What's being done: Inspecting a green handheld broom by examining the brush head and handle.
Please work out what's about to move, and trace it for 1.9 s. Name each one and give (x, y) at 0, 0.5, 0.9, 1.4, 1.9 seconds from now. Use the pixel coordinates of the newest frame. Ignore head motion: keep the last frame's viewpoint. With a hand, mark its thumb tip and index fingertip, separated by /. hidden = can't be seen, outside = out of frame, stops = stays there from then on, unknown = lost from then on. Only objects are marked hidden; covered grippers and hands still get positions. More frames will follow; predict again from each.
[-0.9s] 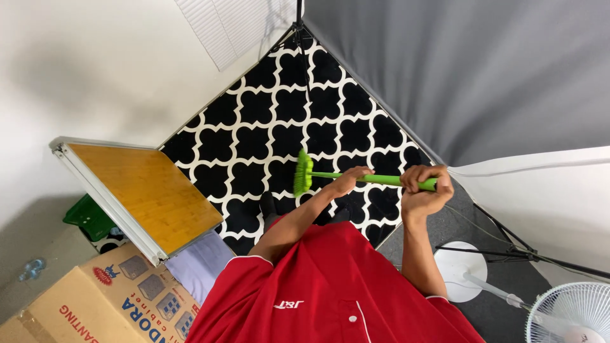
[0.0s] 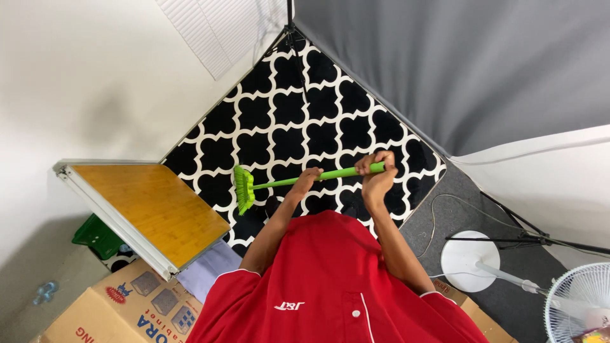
green broom: (305, 179) (347, 179) (273, 181) (350, 180) (304, 181)
left hand: (322, 168)/(319, 178) (359, 181)/(362, 181) (301, 185)/(294, 178) (368, 184)/(360, 177) (330, 187)/(317, 189)
right hand: (388, 158)/(378, 160) (451, 172)/(426, 180) (362, 162)/(348, 166) (427, 173)/(410, 179) (418, 167)/(390, 176)

